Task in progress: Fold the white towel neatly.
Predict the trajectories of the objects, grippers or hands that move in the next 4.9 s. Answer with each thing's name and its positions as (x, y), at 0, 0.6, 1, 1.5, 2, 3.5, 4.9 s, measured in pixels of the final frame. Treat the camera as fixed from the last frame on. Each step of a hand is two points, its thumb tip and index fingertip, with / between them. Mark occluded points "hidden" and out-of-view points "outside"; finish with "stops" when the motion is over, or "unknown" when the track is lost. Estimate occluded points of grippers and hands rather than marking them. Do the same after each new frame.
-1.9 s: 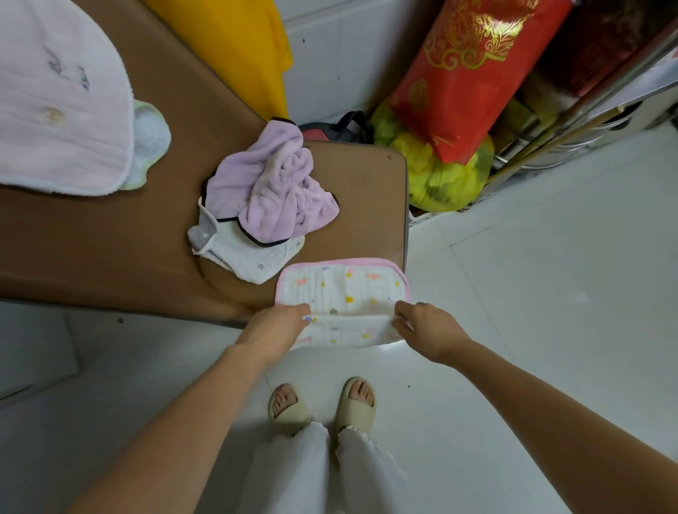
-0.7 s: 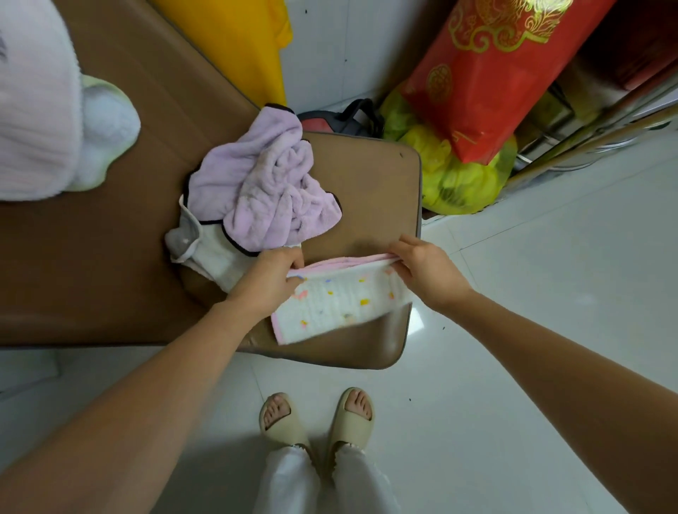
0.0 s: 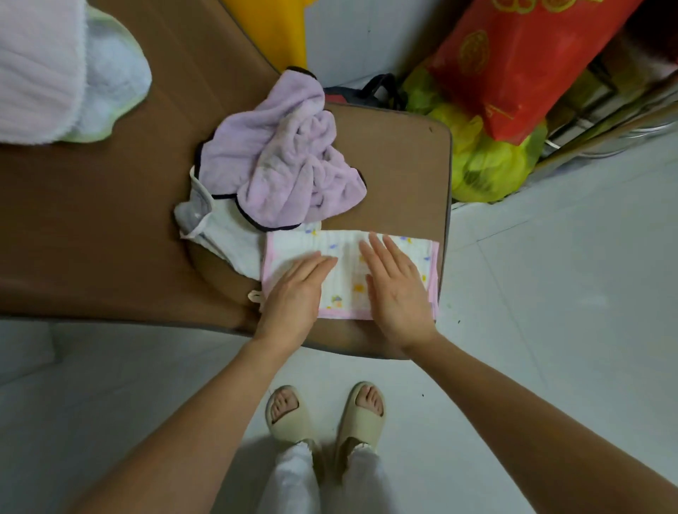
white patterned towel with pink trim: (349, 276) (347, 275) (336, 293) (361, 291) (379, 287) (387, 271) (406, 254)
left hand: (312, 281)/(332, 261) (276, 246)/(266, 253) (268, 261)/(260, 269) (304, 255)/(300, 262) (377, 263)/(374, 261) (366, 247)/(324, 257) (383, 226)/(386, 242)
right hand: (373, 275)/(366, 244) (364, 270)/(374, 239) (344, 295)/(349, 263) (410, 278)/(424, 268) (394, 266)/(388, 253) (428, 226)/(431, 240) (452, 211)/(449, 231)

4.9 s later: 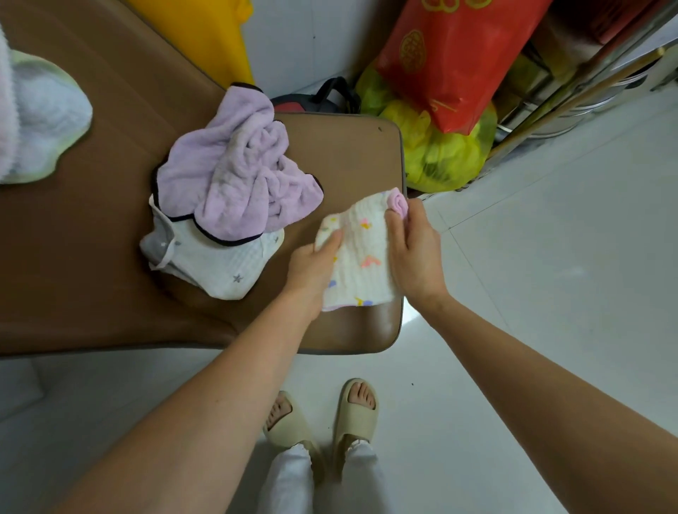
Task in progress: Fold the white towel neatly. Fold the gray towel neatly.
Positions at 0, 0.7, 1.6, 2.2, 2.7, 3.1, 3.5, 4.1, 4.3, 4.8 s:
white patterned towel with pink trim: (361, 252) (362, 151) (361, 146) stops
gray and lilac towel with black trim: (235, 170) (235, 170) (235, 170) (232, 166) (272, 211) (318, 263) (336, 206) (274, 208) (267, 255) (281, 262)
left hand: (338, 227)/(344, 242) (330, 125)/(320, 135) (204, 168)/(216, 165) (213, 207)/(219, 201) (200, 198)/(193, 204) (173, 242)/(185, 241) (134, 141)/(168, 148) (125, 220)/(137, 225) (181, 298)/(188, 301) (304, 291)/(304, 282)
right hand: (396, 208)/(397, 226) (396, 121)/(401, 122) (324, 173)/(322, 181) (233, 243)/(255, 224) (300, 156)/(310, 173) (424, 248)/(421, 245) (499, 203)/(468, 194) (431, 260)/(413, 258) (377, 311)/(369, 314) (419, 269)/(419, 264)

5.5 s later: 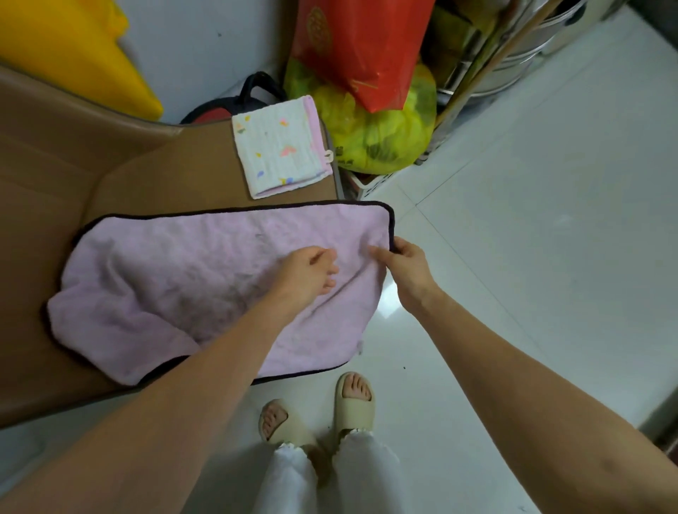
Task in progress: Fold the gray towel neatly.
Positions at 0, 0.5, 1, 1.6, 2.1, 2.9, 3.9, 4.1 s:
gray and lilac towel with black trim: (222, 286) (240, 276) (317, 250) (252, 259) (222, 277) (203, 279) outside hidden
left hand: (331, 248)/(338, 259) (379, 224)/(370, 222) (438, 182)/(428, 173) (197, 189)/(197, 188) (137, 229)/(133, 234) (107, 212)/(112, 191) unknown
right hand: (368, 251)/(368, 249) (404, 269)/(400, 265) (488, 292)/(488, 301) (221, 315)/(226, 316) (177, 343)/(162, 327) (179, 332)/(182, 308) outside/(31, 311) unknown

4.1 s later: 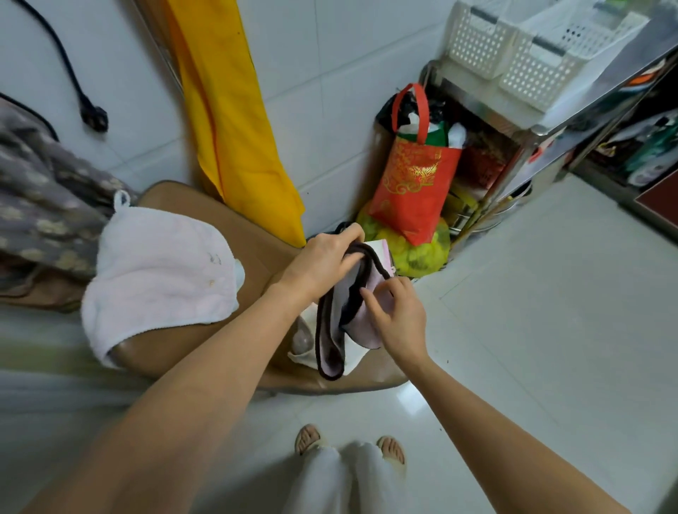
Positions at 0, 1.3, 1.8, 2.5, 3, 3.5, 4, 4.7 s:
gray and lilac towel with black trim: (347, 309) (332, 290) (358, 320) (360, 317) (364, 328) (352, 332) (353, 308) (349, 352)
left hand: (361, 252)/(356, 243) (311, 242)/(307, 243) (280, 310)/(310, 294) (287, 309)/(287, 309) (288, 311)/(293, 314) (301, 326)/(304, 316) (287, 297)/(292, 292) (319, 389)/(319, 389)
right hand: (363, 289)/(377, 299) (389, 294)/(391, 287) (418, 311)/(426, 312) (426, 300)/(430, 299) (430, 300)/(423, 293) (433, 309)/(428, 309) (404, 294)/(409, 288) (401, 381)/(391, 376)

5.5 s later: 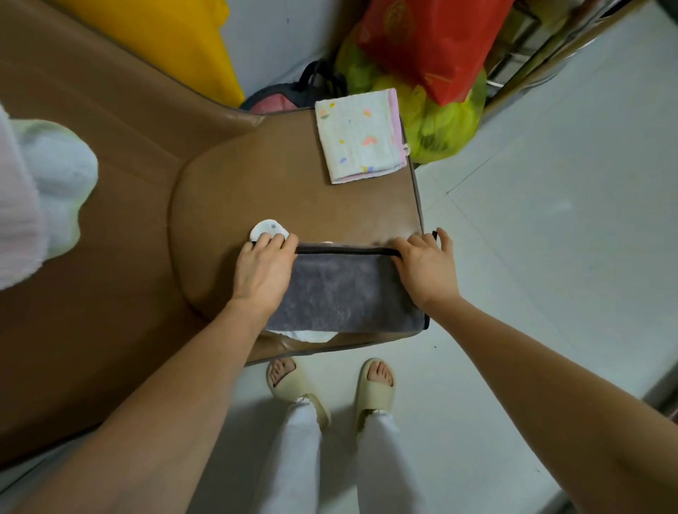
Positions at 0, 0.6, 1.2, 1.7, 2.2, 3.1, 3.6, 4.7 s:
gray and lilac towel with black trim: (344, 289) (336, 281) (334, 283) (333, 280) (341, 290) (392, 296) (374, 283) (362, 290)
left hand: (293, 249)/(291, 243) (323, 285)/(323, 250) (262, 255)/(243, 248) (256, 246)/(249, 254) (290, 255)/(282, 261) (369, 270)/(364, 272) (361, 273)/(357, 263) (339, 274)/(331, 291)
right hand: (400, 245)/(390, 242) (338, 277)/(344, 242) (343, 283)/(350, 248) (336, 278)/(345, 246) (344, 301)/(346, 266) (399, 265)/(408, 257) (380, 271)/(389, 270) (385, 241)/(386, 241)

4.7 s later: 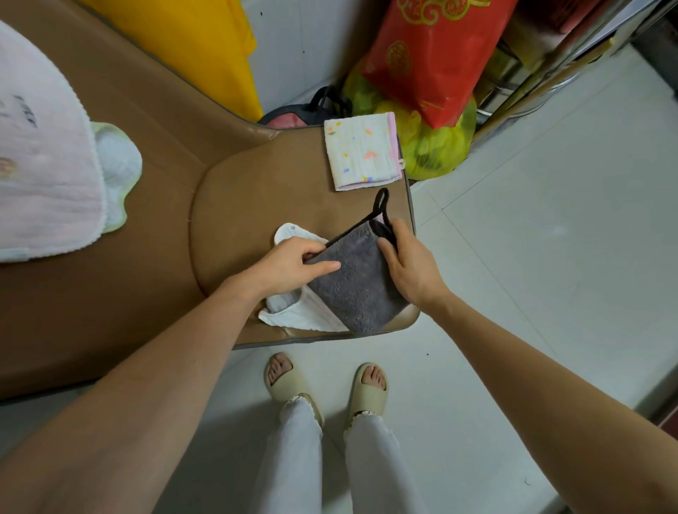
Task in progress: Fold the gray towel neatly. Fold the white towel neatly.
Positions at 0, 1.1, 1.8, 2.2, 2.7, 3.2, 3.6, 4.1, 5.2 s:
gray and lilac towel with black trim: (358, 278) (370, 246) (322, 205) (268, 169) stops
white and gray star-print towel: (299, 305) (299, 305) (299, 305) (299, 305) (299, 305) (297, 257) (350, 313) (435, 408) (349, 261)
left hand: (339, 263)/(332, 275) (328, 250)/(344, 220) (293, 177)/(297, 193) (242, 153)/(220, 143) (265, 176)/(248, 147) (292, 256)/(283, 256) (329, 292)/(319, 284) (341, 326)/(337, 344) (291, 235)/(294, 239)
right hand: (379, 235)/(380, 237) (396, 218)/(396, 235) (347, 160)/(347, 172) (298, 147)/(303, 127) (284, 177)/(287, 147) (303, 241)/(274, 219) (317, 263)/(321, 263) (397, 326)/(412, 326) (392, 228)/(388, 227)

